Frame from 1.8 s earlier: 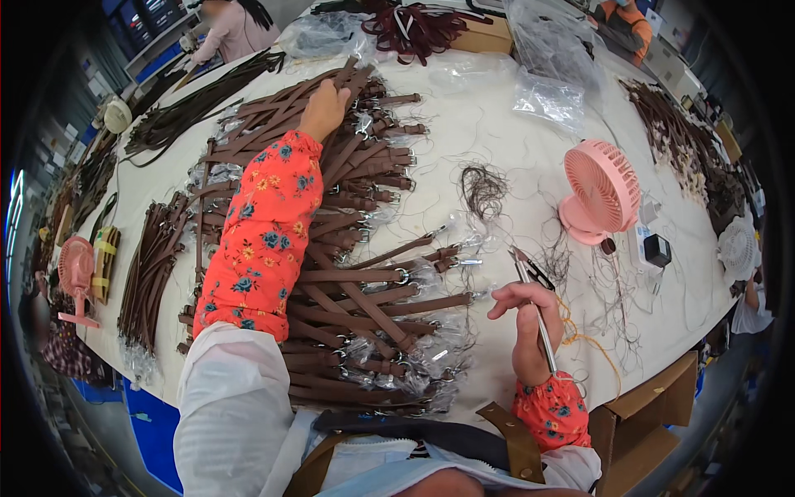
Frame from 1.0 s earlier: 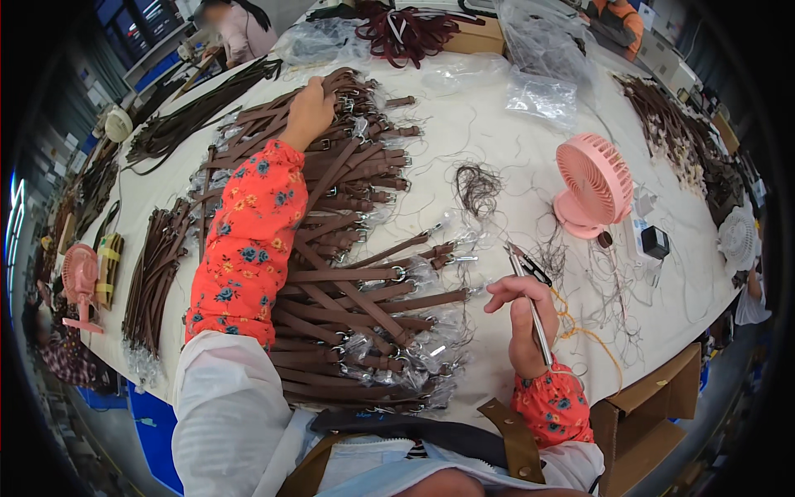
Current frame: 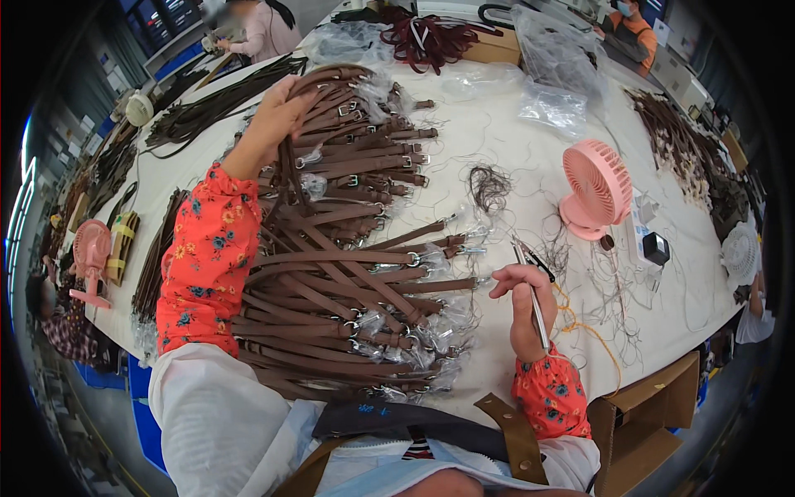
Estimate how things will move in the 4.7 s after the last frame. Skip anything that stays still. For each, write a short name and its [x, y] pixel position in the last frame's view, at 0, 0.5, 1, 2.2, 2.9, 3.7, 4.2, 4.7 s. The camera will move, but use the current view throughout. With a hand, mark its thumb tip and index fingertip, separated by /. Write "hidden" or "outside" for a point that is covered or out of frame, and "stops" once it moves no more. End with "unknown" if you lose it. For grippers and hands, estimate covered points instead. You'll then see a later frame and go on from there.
slim metal awl tool: [534, 302] [527, 302] [527, 300] [553, 296] [554, 289] [552, 296] stops
bunch of brown straps: [288, 109] [315, 214] [317, 214] [314, 289] hidden hidden hidden hidden
bunch of brown straps with wrapped clasps: hidden hidden hidden [216, 220] [230, 220] [251, 207] [256, 180] [250, 167]
left hand: [315, 97]/[316, 92] [327, 219]/[333, 198] [324, 216]/[336, 199] [326, 320]/[347, 276] [240, 227]/[229, 227] [265, 209]/[274, 174] [267, 185]/[274, 171] [258, 175]/[266, 159]
right hand: [521, 285]/[507, 271] [512, 286]/[501, 269] [510, 284]/[500, 268] [547, 274]/[535, 258] [548, 272]/[537, 255] [546, 274]/[535, 257] [542, 277]/[531, 260] [541, 279]/[531, 261]

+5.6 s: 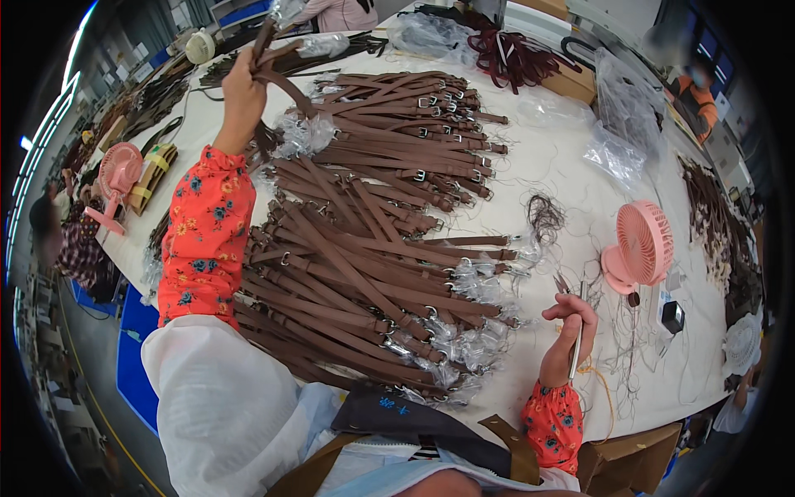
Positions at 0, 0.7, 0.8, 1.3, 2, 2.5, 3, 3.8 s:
slim metal awl tool: [579, 333] [578, 333] [579, 332] [578, 327] [574, 329] [573, 330] [541, 325] [510, 322]
brown strap with metal clasp: hidden hidden hidden hidden hidden [338, 335] [338, 335] [356, 295]
large pile of brown straps: [354, 296] [354, 296] [354, 296] [354, 296] [358, 290] [372, 256] [388, 216] [384, 224]
bunch of brown straps with wrapped clasps: [252, 81] [365, 260] [362, 252] [356, 273] hidden hidden hidden hidden
left hand: [268, 61]/[263, 54] [389, 275]/[388, 252] [391, 272]/[390, 248] [369, 320]/[398, 270] [352, 386]/[402, 331] [401, 321]/[424, 278] [438, 253]/[450, 217] [377, 301]/[391, 289]
right hand: [576, 317]/[569, 298] [576, 313]/[569, 296] [577, 313]/[568, 296] [572, 311]/[567, 294] [568, 310]/[563, 294] [568, 308]/[562, 290] [530, 307]/[527, 293] [499, 316]/[495, 307]

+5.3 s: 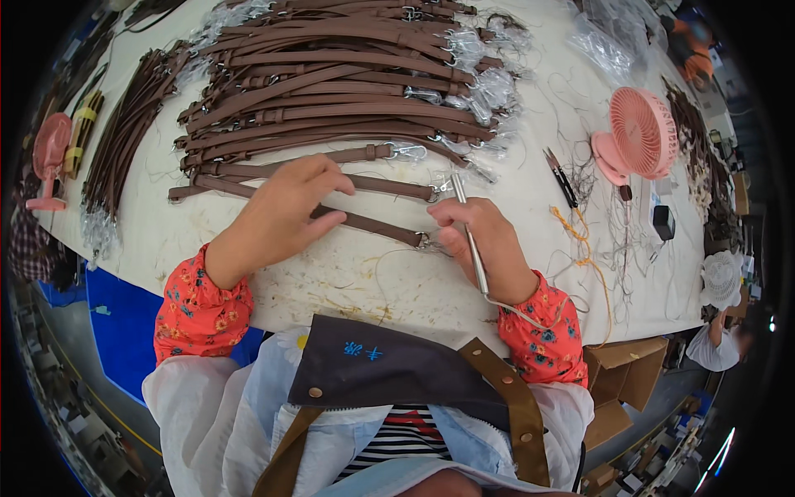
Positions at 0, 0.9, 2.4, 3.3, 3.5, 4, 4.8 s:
slim metal awl tool: [471, 236] [485, 222] [476, 227] [475, 228] [480, 226] [488, 222] [482, 221]
left hand: [332, 214]/[339, 193] [392, 221]/[392, 216] [394, 226]/[391, 219] [390, 230]/[386, 225] [387, 230]/[384, 217] [383, 239]/[386, 223] [392, 234]/[387, 221]
right hand: [439, 238]/[442, 218] [460, 217]/[439, 226] [444, 225]/[428, 225] [440, 227]/[426, 225] [450, 225]/[433, 222] [462, 218]/[441, 211] [458, 215]/[437, 221]

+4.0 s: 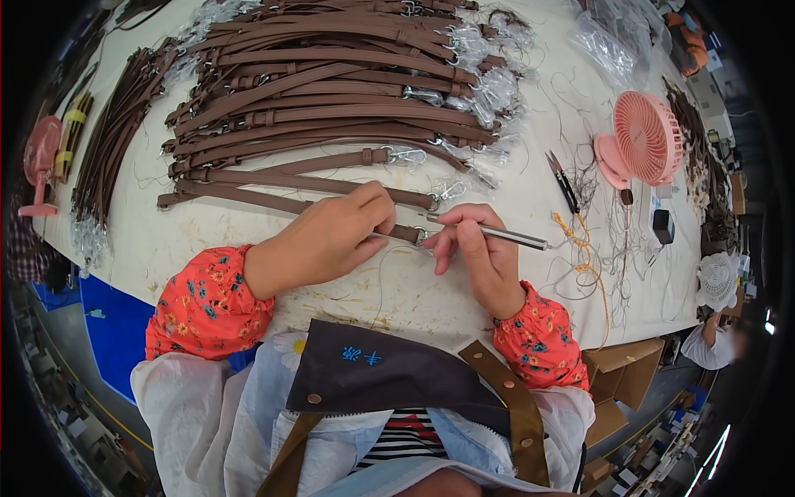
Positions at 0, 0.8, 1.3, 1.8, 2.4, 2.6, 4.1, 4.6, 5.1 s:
slim metal awl tool: [489, 231] [483, 229] [475, 233] [484, 230] [495, 225] [485, 230] hidden [509, 227] [510, 222]
brown strap with metal clasp: [302, 209] [301, 209] [301, 209] [301, 208] [302, 211] [301, 212] [301, 212] [291, 243] [291, 243]
brown strap with metal clasp: [302, 181] [302, 181] [302, 181] [302, 181] [302, 181] [302, 181] [302, 181] [302, 181] [303, 201]
left hand: [380, 246]/[383, 230] [389, 240]/[384, 228] [390, 233]/[385, 218] [391, 233]/[384, 221] [400, 237]/[397, 227] [398, 232]/[395, 225] [398, 226]/[391, 218] [390, 253]/[385, 247] [410, 242]/[421, 232]
right hand: [462, 227]/[440, 219] [458, 223]/[436, 228] [445, 234]/[426, 235] unknown

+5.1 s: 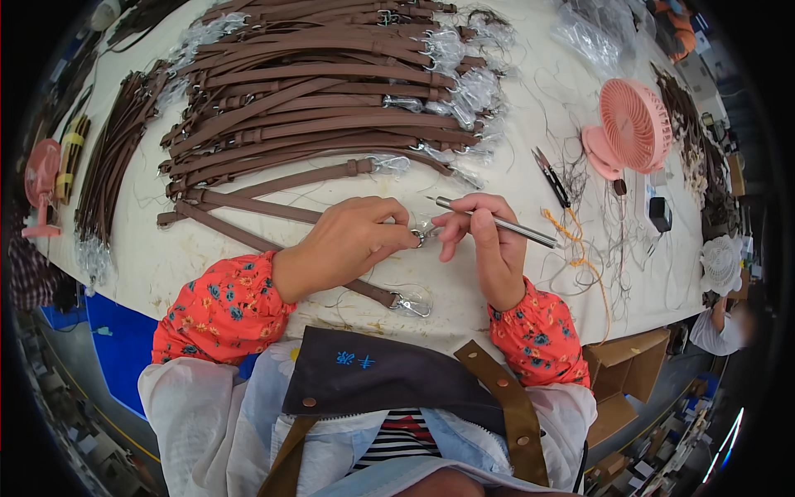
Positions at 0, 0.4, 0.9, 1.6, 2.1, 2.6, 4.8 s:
slim metal awl tool: [496, 221] [482, 224] [468, 230] [471, 228] stops
left hand: [401, 248]/[412, 237] [389, 238]/[392, 232] [388, 236]/[388, 231] [385, 236]/[391, 229] [388, 230]/[392, 224] [384, 240]/[385, 232] [388, 243]/[381, 238]
right hand: [480, 214]/[456, 203] [461, 217]/[439, 225] [439, 233]/[424, 239] [441, 229]/[423, 237] [441, 227]/[423, 232] [440, 229]/[422, 232] [445, 219]/[421, 236]

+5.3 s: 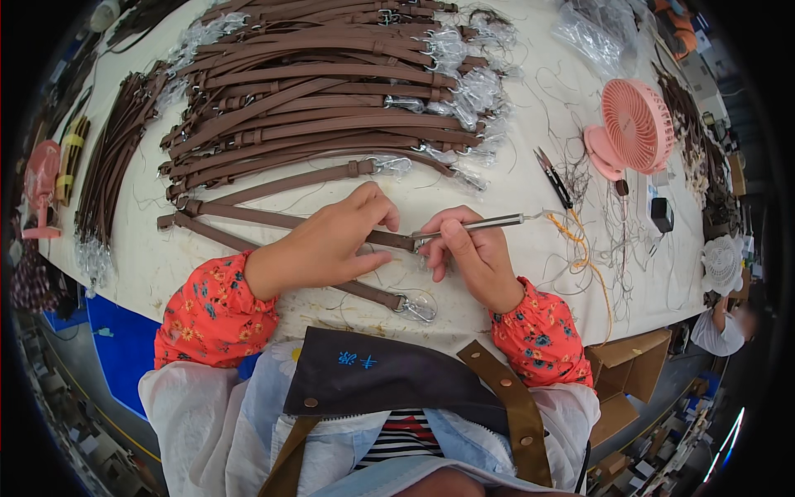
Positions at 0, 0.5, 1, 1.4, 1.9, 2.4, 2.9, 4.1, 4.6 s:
brown strap with metal clasp: [296, 222] [296, 224] [296, 224] [296, 223] [294, 253] stops
brown strap with metal clasp: [284, 183] [284, 183] [284, 183] [284, 183] [284, 183] [303, 226] stops
left hand: [389, 258]/[385, 244] [385, 246]/[384, 236] [386, 245]/[383, 236] [384, 240]/[379, 230] [375, 243]/[379, 228] [395, 253]/[402, 231] [382, 254]/[387, 236] [399, 246]/[405, 235] [378, 237]/[375, 231]
right hand: [448, 222]/[426, 234] [444, 226]/[422, 240] [441, 228]/[422, 242] [441, 228]/[422, 241] [448, 232]/[435, 225] [454, 227]/[440, 212] [439, 232]/[425, 220] [469, 211]/[443, 203] [449, 223]/[425, 232]

